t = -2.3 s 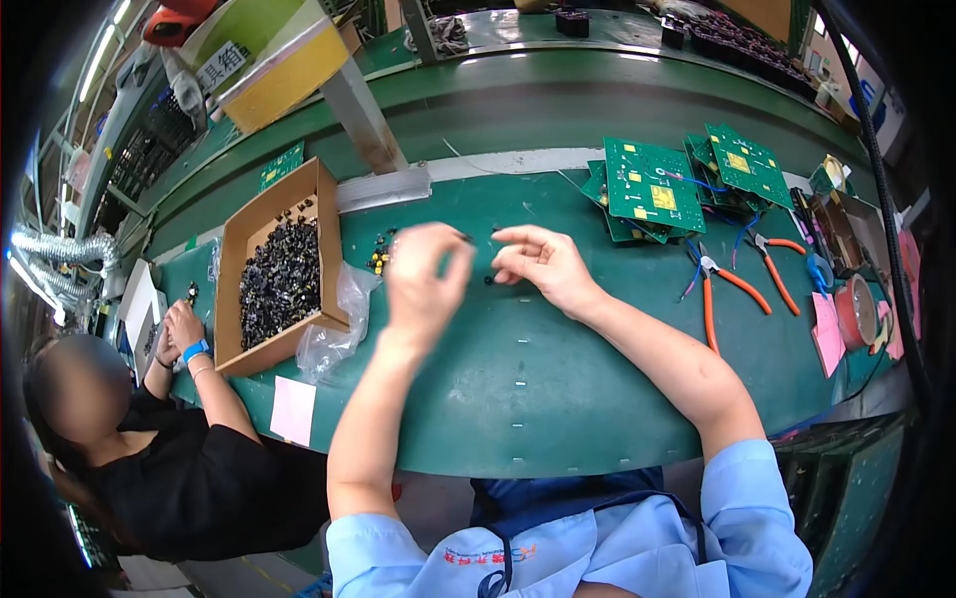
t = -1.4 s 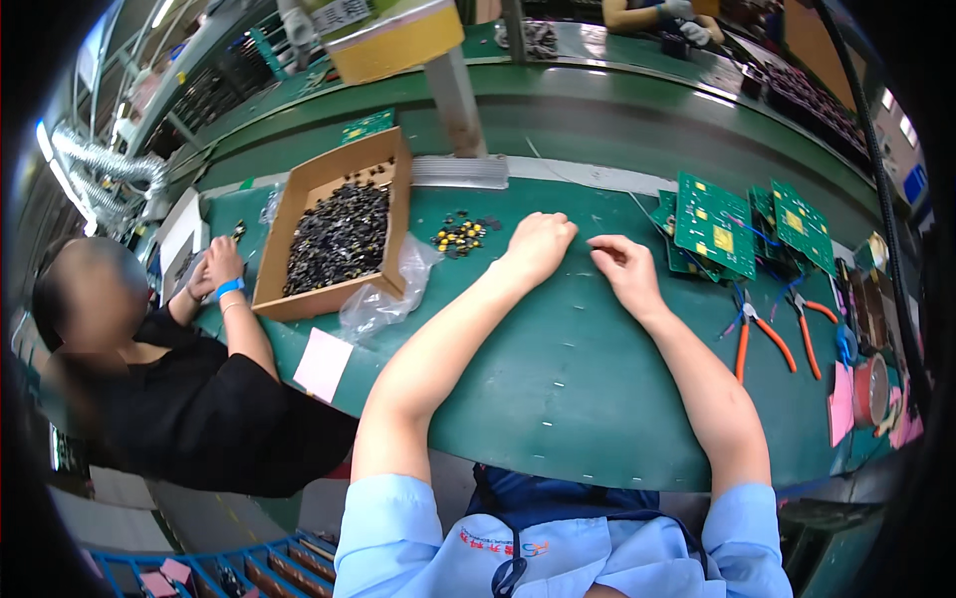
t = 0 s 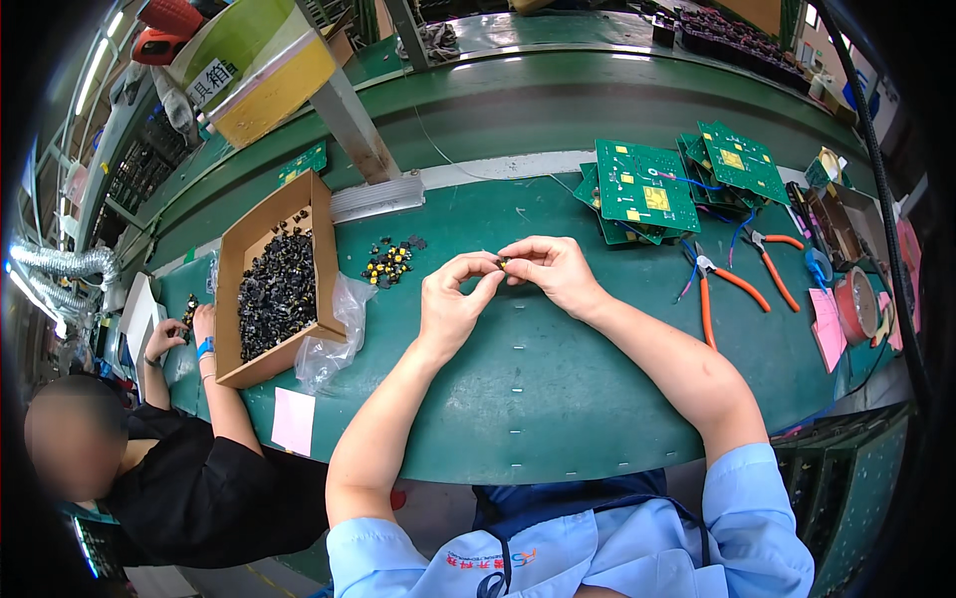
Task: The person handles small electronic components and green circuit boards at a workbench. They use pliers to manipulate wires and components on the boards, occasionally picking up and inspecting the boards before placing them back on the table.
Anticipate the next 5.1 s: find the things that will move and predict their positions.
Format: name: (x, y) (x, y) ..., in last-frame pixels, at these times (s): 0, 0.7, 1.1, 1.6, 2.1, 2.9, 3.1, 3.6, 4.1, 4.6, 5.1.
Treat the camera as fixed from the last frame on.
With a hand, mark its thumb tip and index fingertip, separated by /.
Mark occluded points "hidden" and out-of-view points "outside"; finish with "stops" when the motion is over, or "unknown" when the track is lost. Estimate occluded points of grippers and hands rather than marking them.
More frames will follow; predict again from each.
small black and yellow button switch: (500, 263) (505, 264) (503, 261) (504, 261) (418, 229) hidden hidden hidden hidden hidden hidden
small black and yellow button switch: hidden hidden hidden hidden hidden hidden hidden (463, 250) (490, 265) stops
small black switch cap: (456, 294) (456, 294) (456, 294) (456, 294) (456, 294) (456, 294) (467, 283) (490, 257) (493, 262) stops
left hand: (494, 275)/(494, 268) (497, 277)/(496, 270) (498, 273)/(495, 266) (498, 272)/(496, 267) (412, 241)/(407, 240) (419, 244)/(425, 239) (420, 243)/(424, 238) (454, 249)/(460, 247) (482, 272)/(485, 269) (488, 281)/(485, 275) (484, 281)/(479, 276)
right hand: (509, 264)/(499, 254) (512, 261)/(505, 257) (514, 258)/(505, 254) (514, 262)/(508, 258) (491, 293)/(485, 283) (526, 569)/(483, 575) (462, 321)/(455, 304) (489, 267)/(485, 260) (499, 271)/(495, 259) stops

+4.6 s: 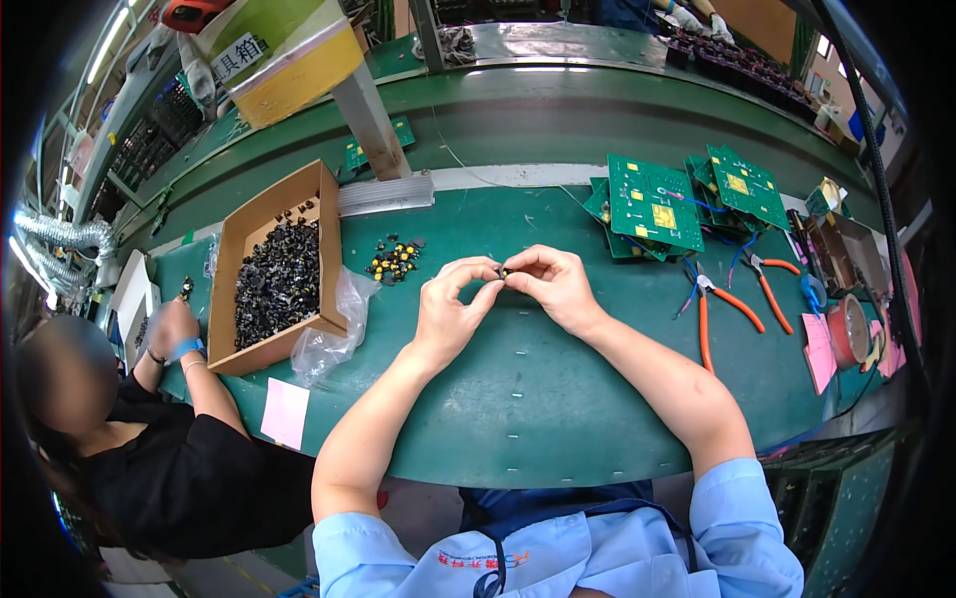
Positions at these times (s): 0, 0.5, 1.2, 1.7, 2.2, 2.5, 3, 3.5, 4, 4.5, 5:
pile of small black and yellow components: (394, 260) (394, 260) (394, 260) (394, 260) (394, 260) (406, 260) (412, 256) (413, 315) (394, 351) (375, 371) (391, 370)
left hand: (496, 286)/(493, 279) (491, 286)/(487, 280) (494, 288)/(495, 285) (475, 271)/(469, 267) (305, 246)/(300, 239) (432, 248)/(406, 223) (435, 255)/(420, 242) (439, 342)/(411, 293) (355, 358)/(348, 339) (567, 530)/(591, 529) (557, 394)/(582, 384)
right hand: (510, 279)/(505, 268) (509, 280)/(503, 269) (510, 290)/(508, 281) (503, 286)/(500, 273) (501, 300)/(498, 295) (504, 300)/(498, 297) (452, 254)/(444, 235) (417, 313)/(408, 279) (402, 374)/(382, 341) (390, 424)/(373, 389) (696, 319)/(698, 313)

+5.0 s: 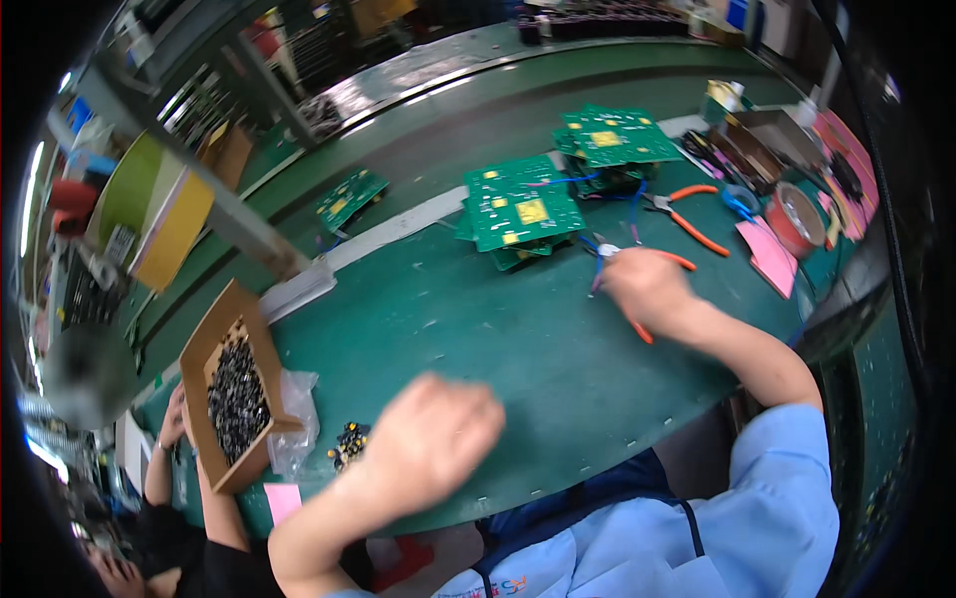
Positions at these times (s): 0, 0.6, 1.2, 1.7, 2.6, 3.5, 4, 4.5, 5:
green circuit board with blue wire: (351, 199) (351, 199) (371, 185) (344, 156) (518, 383) (526, 379) stops
orange-handled long-nose pliers: (633, 272) (713, 256) (728, 207) stops
left hand: (471, 430)/(489, 414) (358, 220)/(354, 206) (347, 205)/(344, 212) (312, 179)/(317, 177) (467, 356)/(471, 356) (691, 370)/(693, 354) (677, 412)/(687, 402) (743, 435)/(727, 385) (617, 438)/(628, 412)
right hand: (614, 290)/(614, 283) (746, 251)/(746, 242) (760, 204)/(759, 195) (737, 247)/(740, 239) (732, 177)/(728, 170) (722, 428)/(724, 310) (644, 364)/(637, 212) (474, 356)/(444, 347) (747, 250)/(666, 178)

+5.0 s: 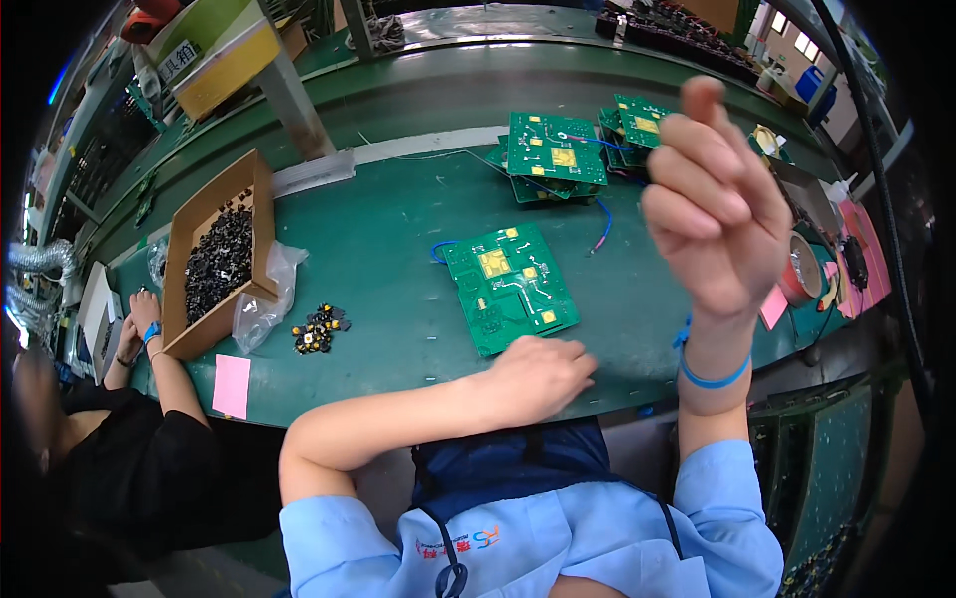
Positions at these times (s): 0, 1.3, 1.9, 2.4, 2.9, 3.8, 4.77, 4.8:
green circuit board with blue wire: (509, 287) (460, 295) (471, 249) (470, 254) (466, 257) stops
left hand: (584, 387)/(601, 362) (428, 268)/(439, 253) (414, 249)/(433, 232) (423, 261)/(432, 238) (420, 260)/(430, 240) (433, 267)/(434, 249) (421, 261)/(429, 245) (418, 260)/(426, 243)
right hand: (744, 157)/(690, 87) (525, 271)/(510, 260) (536, 252)/(511, 254) (531, 254)/(507, 258) stops

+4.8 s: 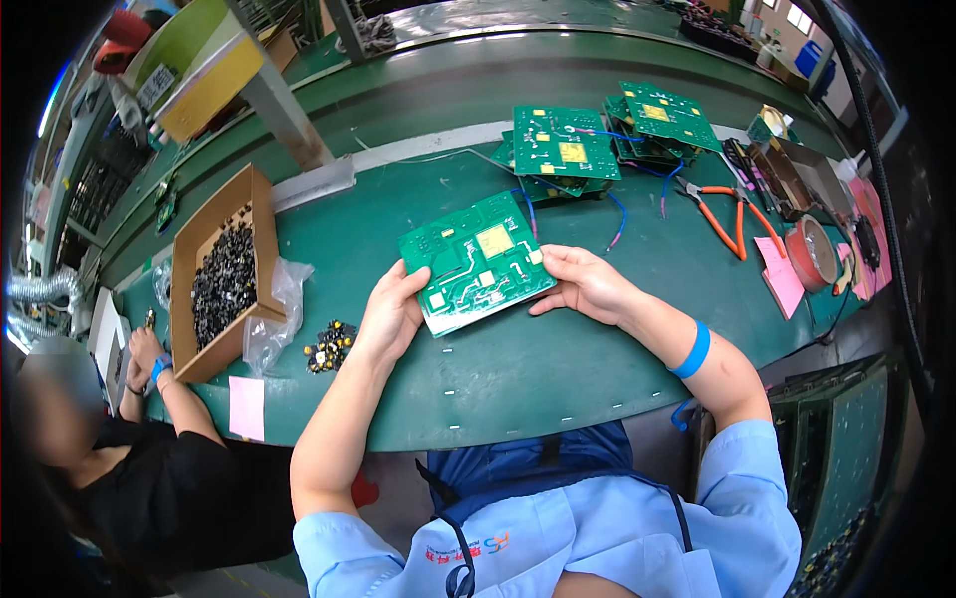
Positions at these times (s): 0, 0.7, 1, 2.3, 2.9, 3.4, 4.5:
green circuit board with blue wire: (476, 262) (519, 328) (520, 327) (517, 316) stops
dark-handled soldering iron: hidden hidden hidden hidden hidden (722, 369) (621, 399)
left hand: (430, 268)/(437, 249) (452, 353)/(470, 337) (464, 228)/(464, 214) (477, 300)/(480, 266) (513, 276)/(539, 250) (467, 306)/(458, 264) (466, 307)/(455, 267)
right hand: (546, 255)/(522, 262) (607, 280)/(604, 271) (620, 154)/(632, 133) (848, 228)/(838, 219) (848, 228)/(837, 217) (706, 370)/(709, 348) (593, 393)/(605, 380)

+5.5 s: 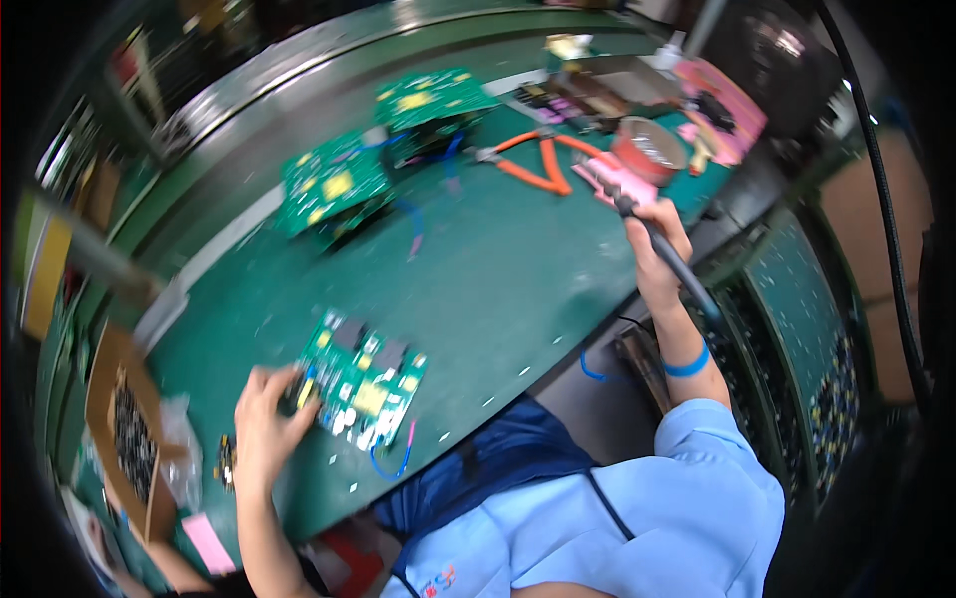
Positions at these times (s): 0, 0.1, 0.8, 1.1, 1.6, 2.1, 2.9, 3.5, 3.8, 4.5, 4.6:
green circuit board with blue wire: (333, 179) (333, 179) (333, 179) (333, 179) (333, 179) (333, 178) (255, 236) (252, 249) (242, 255) stops
orange-handled long-nose pliers: (563, 149) (563, 149) (563, 149) (563, 149) (563, 149) (563, 149) (563, 149) (563, 149) (554, 149) (468, 211) (459, 204)
dark-handled soldering iron: (654, 239) (689, 202) (676, 104) (662, 105) (654, 99) stops
left hand: (312, 405)/(297, 374) (324, 431)/(303, 403) (351, 461)/(335, 430) (359, 443)/(336, 413) (317, 374)/(299, 356) (301, 222)/(293, 218) (223, 285)/(210, 259) (237, 303)/(237, 297) (235, 305)/(235, 298) (237, 301)/(233, 285) (239, 302)/(232, 282)
right hand: (628, 227)/(638, 216) (668, 187)/(680, 178) (682, 96)/(677, 99) (686, 97)/(667, 103) (540, 117)/(523, 109) (385, 196)/(387, 178) (327, 258)/(319, 238) (535, 168)/(545, 116) (553, 165)/(564, 122) (487, 237)/(480, 212) (473, 240)/(468, 207)

